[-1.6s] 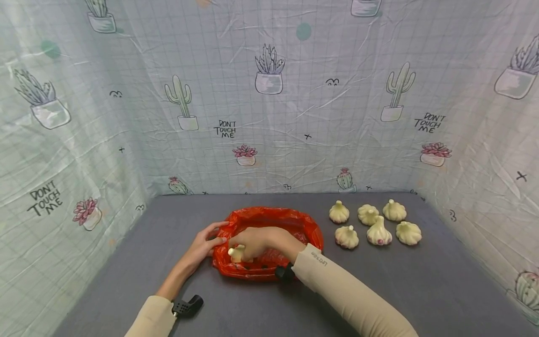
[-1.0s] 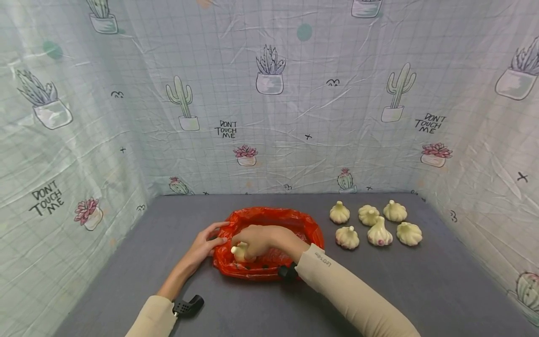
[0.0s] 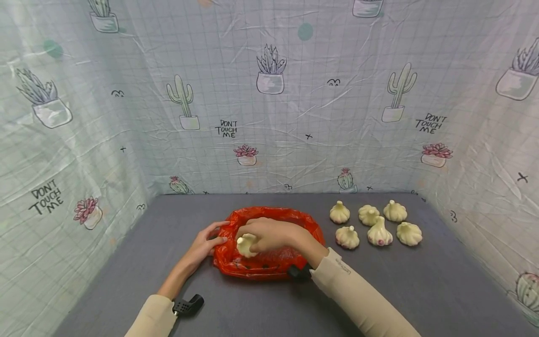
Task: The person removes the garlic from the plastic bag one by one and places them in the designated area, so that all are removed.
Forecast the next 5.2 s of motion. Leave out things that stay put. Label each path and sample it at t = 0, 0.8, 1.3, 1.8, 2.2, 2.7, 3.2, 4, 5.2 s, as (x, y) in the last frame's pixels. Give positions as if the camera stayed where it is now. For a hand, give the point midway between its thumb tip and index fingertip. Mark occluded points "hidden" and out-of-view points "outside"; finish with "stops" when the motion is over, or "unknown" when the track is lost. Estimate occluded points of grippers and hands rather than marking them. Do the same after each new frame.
white garlic bulb: (248, 245) (260, 243) (270, 240) (278, 235) (286, 234) (295, 231) (304, 230) (320, 232) (346, 241)
right hand: (241, 247) (253, 245) (263, 242) (274, 238) (281, 236) (289, 232) (298, 232) (315, 233) (342, 242)

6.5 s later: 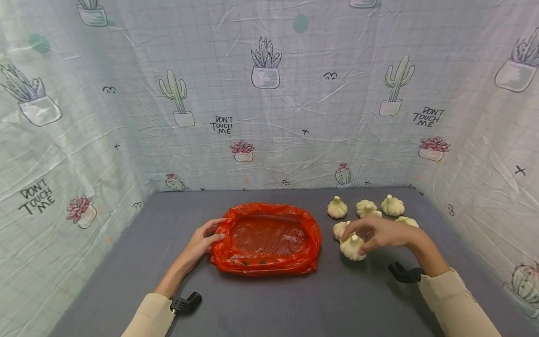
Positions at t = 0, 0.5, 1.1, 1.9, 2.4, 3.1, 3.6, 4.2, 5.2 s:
white garlic bulb: (353, 247) (354, 255) (355, 258) stops
right hand: (351, 249) (351, 256) (353, 260) (353, 261) (353, 260) (358, 248) (364, 238) (364, 234) (367, 232)

